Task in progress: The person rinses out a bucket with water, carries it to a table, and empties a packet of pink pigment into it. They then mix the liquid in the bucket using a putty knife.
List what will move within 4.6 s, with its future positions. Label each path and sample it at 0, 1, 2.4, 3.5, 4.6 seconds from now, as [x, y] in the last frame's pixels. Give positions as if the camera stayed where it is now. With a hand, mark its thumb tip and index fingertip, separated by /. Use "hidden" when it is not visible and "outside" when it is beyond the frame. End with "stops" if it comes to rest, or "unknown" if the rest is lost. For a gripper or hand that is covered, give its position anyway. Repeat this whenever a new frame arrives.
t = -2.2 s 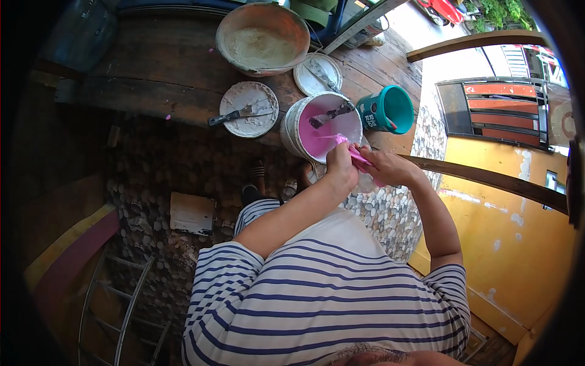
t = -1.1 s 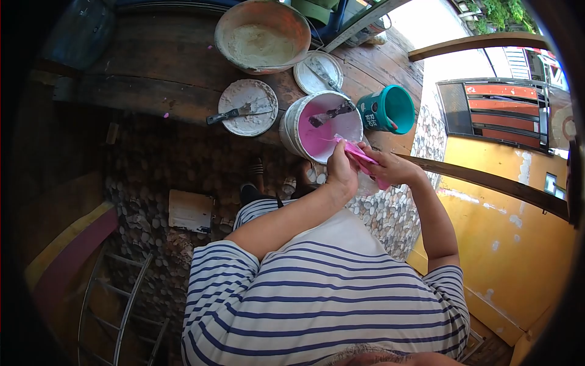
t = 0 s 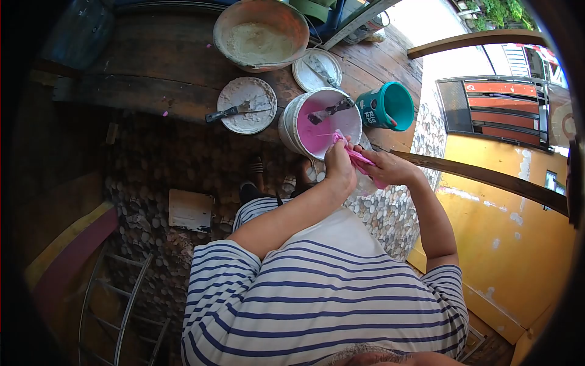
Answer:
right hand: [366, 168]/[355, 154] [362, 169]/[359, 163] [367, 166]/[359, 161] [368, 163]/[357, 151] [370, 162]/[368, 147]

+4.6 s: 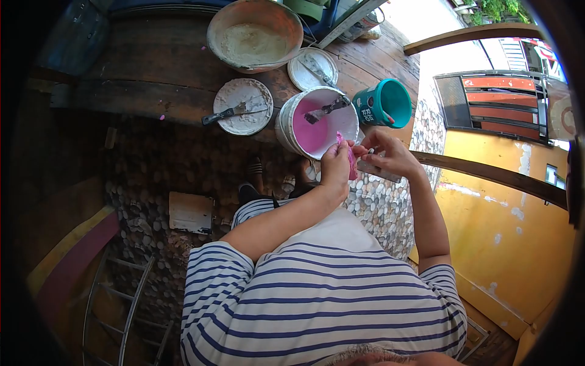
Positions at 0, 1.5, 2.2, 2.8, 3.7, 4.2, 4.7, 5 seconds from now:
plastic packet of pink pigment: [350, 159] [339, 164] [327, 172] [323, 173] [392, 126] [390, 52] [332, 39] [326, 44]
black-handled putty knife with dark-stained blade: [326, 110] [346, 122] [355, 138] [350, 147] [367, 135] [376, 128] [386, 121] [385, 125]
left hand: [344, 139]/[353, 142] [334, 146]/[343, 148] [325, 155]/[333, 161] [322, 157]/[330, 162] [399, 141]/[401, 139] [401, 26]/[401, 32] [368, 37]/[365, 41] [355, 41]/[351, 45]
right hand: [367, 161]/[365, 145] [376, 125]/[372, 119] [391, 142]/[385, 135] [384, 148]/[379, 141] [387, 150]/[384, 144] [404, 145]/[398, 140] [411, 138]/[405, 133] [411, 141]/[405, 137]

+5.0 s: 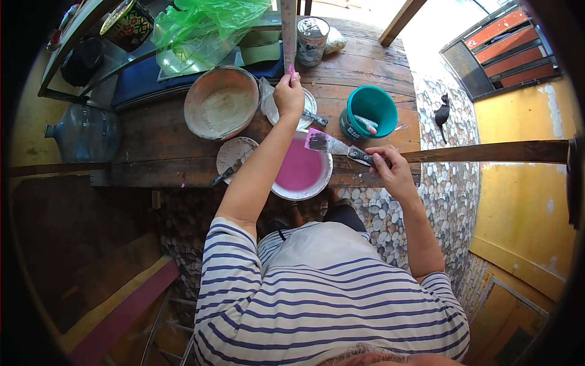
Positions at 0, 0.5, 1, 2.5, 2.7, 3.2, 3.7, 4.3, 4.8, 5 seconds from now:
plastic packet of pink pigment: [271, 91] [275, 93] [295, 95] [288, 99] stops
white mixing bucket: [301, 166] [301, 166] [301, 166] [301, 166] [297, 164] [310, 178] [324, 184] [332, 185] stops
black-handled putty knife with dark-stained blade: [343, 149] [343, 151] [341, 151] [318, 159] [313, 168] [322, 176] [333, 185] [334, 191] [339, 193] [340, 184]
left hand: [295, 74]/[297, 78] [295, 77]/[294, 82] [291, 91]/[291, 90] [269, 144]/[263, 136] [267, 172]/[262, 170] [288, 190]/[282, 180] [304, 198]/[297, 189] [311, 198]/[304, 189] [319, 200]/[309, 190] [320, 203]/[311, 192]
right hand: [375, 155]/[368, 153] [375, 156]/[369, 154] [373, 155]/[366, 152] [337, 162]/[337, 155] [315, 172]/[317, 160] [324, 182]/[331, 175] [337, 191]/[341, 186] [335, 197]/[338, 192] [342, 199]/[345, 193] [341, 193]/[345, 186]

